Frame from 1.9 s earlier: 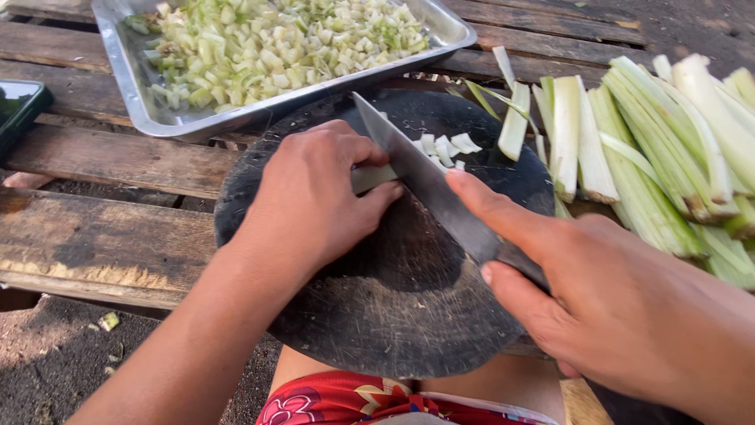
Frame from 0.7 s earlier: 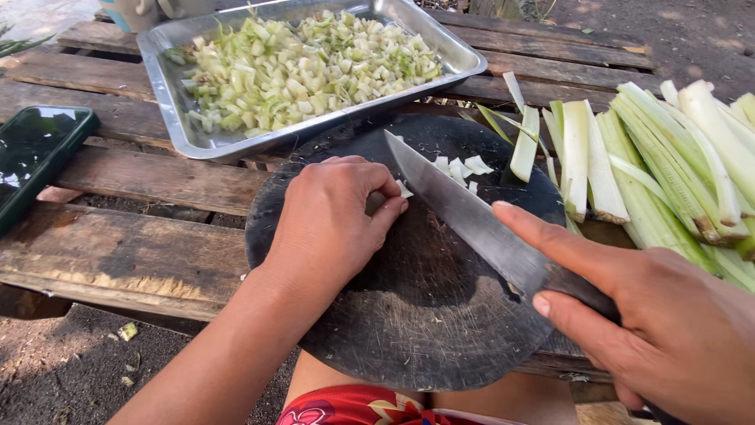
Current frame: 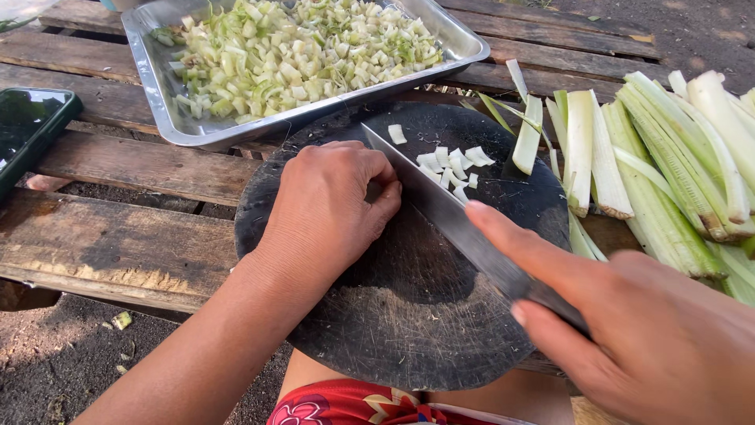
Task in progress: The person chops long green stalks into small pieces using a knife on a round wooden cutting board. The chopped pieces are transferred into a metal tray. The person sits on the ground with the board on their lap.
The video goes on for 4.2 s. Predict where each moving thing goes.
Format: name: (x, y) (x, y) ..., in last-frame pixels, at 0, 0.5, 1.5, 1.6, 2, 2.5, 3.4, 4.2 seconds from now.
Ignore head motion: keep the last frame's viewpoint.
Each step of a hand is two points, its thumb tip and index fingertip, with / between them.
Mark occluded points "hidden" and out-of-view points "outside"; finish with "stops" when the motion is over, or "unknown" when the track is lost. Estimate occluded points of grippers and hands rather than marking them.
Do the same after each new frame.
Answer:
kitchen knife with dark handle: (493, 257) (503, 268) (476, 246) (446, 226) (526, 243) (557, 298) (481, 232) (536, 287)
short pale stalk piece: (377, 191) (369, 193) (379, 207) (376, 207) (376, 203) (389, 196) (366, 207) (392, 192)
left hand: (393, 191)/(381, 186) (372, 200)/(368, 187) (395, 207)/(389, 197) (395, 208)/(391, 198) (388, 215)/(379, 201) (405, 205)/(397, 195) (386, 214)/(384, 199) (410, 196)/(408, 188)
right hand: (529, 317)/(495, 220) (530, 321)/(494, 219) (512, 303)/(474, 204) (481, 274)/(451, 185) (545, 284)/(520, 199) (582, 345)/(549, 241) (494, 271)/(465, 181) (580, 352)/(553, 257)

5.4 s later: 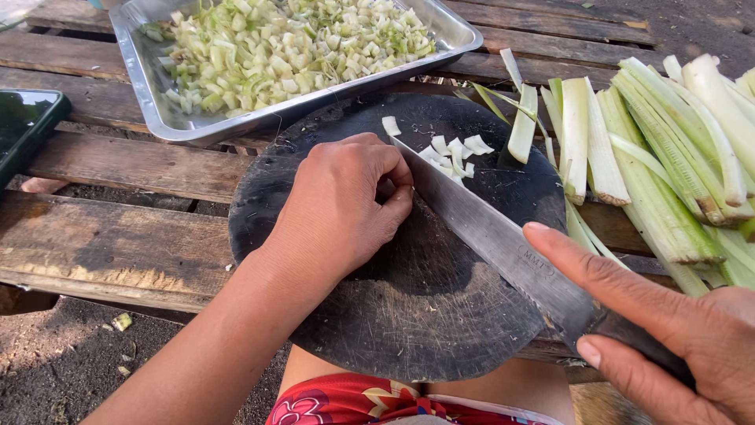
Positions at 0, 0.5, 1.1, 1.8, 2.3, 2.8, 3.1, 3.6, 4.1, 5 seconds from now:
kitchen knife with dark handle: (549, 286) (466, 219) (536, 269) (471, 229) (531, 297) (522, 295) (479, 251) (494, 278) (446, 224) (547, 235)
short pale stalk piece: (388, 189) (385, 191) (392, 189) (388, 191) (384, 196) (374, 195) (377, 197) (373, 181) (397, 204) hidden
small heap of chopped stalk pieces: (452, 156) (452, 156) (452, 156) (452, 156) (452, 156) (452, 156) (452, 156) (452, 156) (452, 156) (431, 172)
left hand: (404, 192)/(402, 184) (402, 190)/(397, 183) (403, 197)/(398, 184) (404, 194)/(397, 186) (395, 199)/(388, 191) (387, 198)/(384, 192) (390, 197)/(383, 188) (383, 188)/(374, 178) (391, 212)/(377, 200) (435, 226)/(410, 120)
right hand: (585, 343)/(557, 243) (494, 266)/(462, 173) (565, 323)/(536, 225) (494, 279)/(471, 182) (559, 353)/(518, 239) (567, 362)/(536, 263) (513, 307)/(483, 208) (532, 338)/(502, 226) (473, 269)/(445, 174) (560, 257)/(554, 197)

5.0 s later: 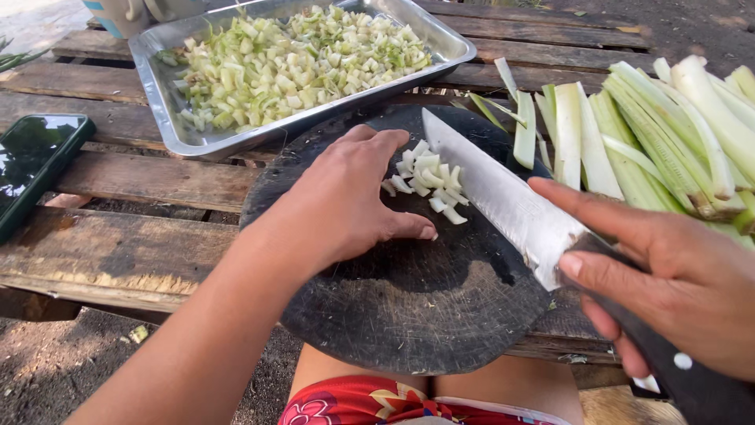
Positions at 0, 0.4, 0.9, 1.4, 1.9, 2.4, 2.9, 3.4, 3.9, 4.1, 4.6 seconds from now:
kitchen knife with dark handle: (545, 236) (517, 261) (488, 123) (519, 166) (483, 214) (435, 89) (486, 142) (503, 222) (508, 215) (517, 209) (506, 227)
small heap of chopped stalk pieces: (427, 178) (436, 174) (370, 78) hidden hidden hidden hidden hidden hidden hidden hidden
flat pale green stalk strip: (567, 136) (567, 136) (567, 136) (567, 136) (567, 136) (567, 136) (567, 136) (567, 136) (635, 133) (635, 135) (619, 99)
left hand: (433, 230)/(406, 130) (449, 200)/(442, 137) (366, 143)/(356, 84) (396, 162)/(400, 136) (400, 147)/(398, 122) (335, 96)/(410, 16) (354, 120)/(353, 60) (522, 116)/(512, 107) (613, 138)/(590, 124) (637, 116)/(602, 110) (593, 80)/(579, 92)
right hand: (557, 257)/(550, 199) (533, 280)/(514, 217) (501, 136)/(475, 74) (549, 186)/(522, 142) (503, 223)/(480, 173) (467, 96)/(434, 52) (525, 186)/(510, 126) (549, 303)/(518, 228) (561, 301)/(527, 238) (569, 302)/(527, 232) (563, 315)/(515, 241)

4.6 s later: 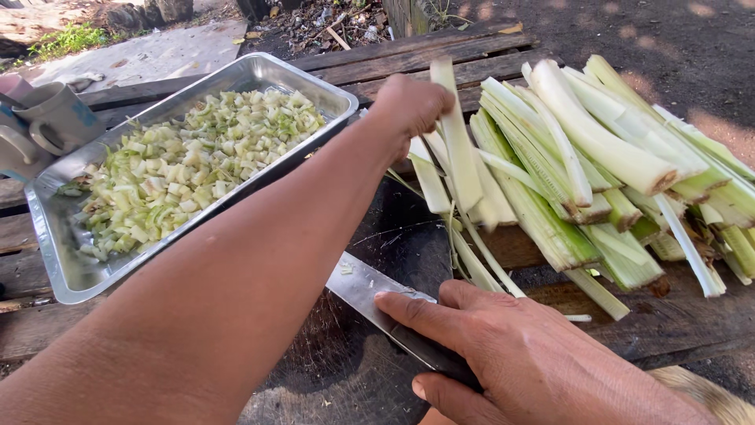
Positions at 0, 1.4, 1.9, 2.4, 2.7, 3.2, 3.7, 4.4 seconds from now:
kitchen knife with dark handle: (372, 295) (429, 253) (426, 256) (464, 277) (428, 283) (319, 318) (517, 260) (560, 174)
flat pale green stalk strip: (457, 132) (225, 267) hidden hidden hidden (404, 213) stops
thick whitish stalk: (593, 132) (593, 132) (593, 132) (609, 134) (595, 113) (152, 145) (143, 240) (323, 175)
left hand: (450, 105)/(445, 116) (249, 269)/(249, 233) (599, 98)/(563, 104) (634, 121)/(583, 89) (583, 132)/(575, 123) (167, 67)/(185, 107) (141, 237)/(145, 269) (331, 186)/(315, 179)
right hand: (432, 385)/(393, 301) (463, 269)/(449, 223) (441, 279)/(429, 229) (429, 282)/(425, 282) (428, 289)/(403, 240) (343, 348)/(305, 274) (568, 302)/(538, 247) (581, 231)/(585, 167)

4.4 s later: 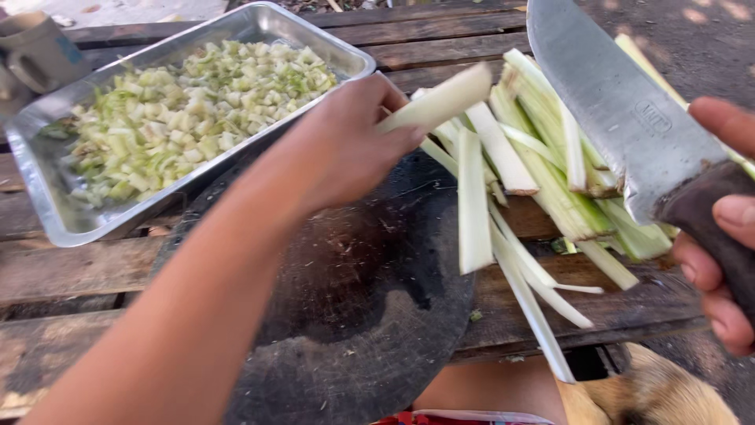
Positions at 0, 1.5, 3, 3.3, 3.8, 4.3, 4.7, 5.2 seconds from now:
kitchen knife with dark handle: (661, 153) (490, 244) (490, 230) (479, 228) (510, 229) (469, 225) (463, 226) (511, 217)
thick whitish stalk: (407, 120) (350, 187) (353, 183) (352, 185) (349, 186) stops
left hand: (418, 132)/(395, 125) (379, 189)/(386, 154) (382, 185)/(385, 153) (383, 186)/(383, 157) (380, 189)/(381, 155) (376, 188)/(376, 160) stops
right hand: (676, 216)/(690, 150) (539, 316)/(508, 220) (534, 296)/(510, 212) (540, 293)/(500, 214) (562, 273)/(544, 193) (517, 293)/(491, 206) (513, 292)/(481, 207) (563, 268)/(544, 189)

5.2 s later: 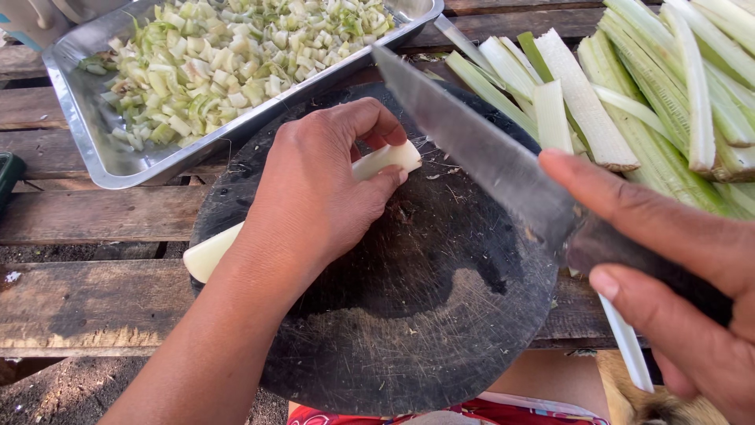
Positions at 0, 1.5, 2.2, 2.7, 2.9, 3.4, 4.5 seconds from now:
kitchen knife with dark handle: (545, 207) (549, 214) (533, 234) (504, 222) (519, 216) (541, 231) (539, 213)
right hand: (603, 264)/(586, 175) (612, 276)/(590, 186) (563, 283)/(524, 182) (551, 290)/(516, 194) (579, 277)/(537, 187) (578, 272)/(559, 171) (606, 280)/(582, 194)

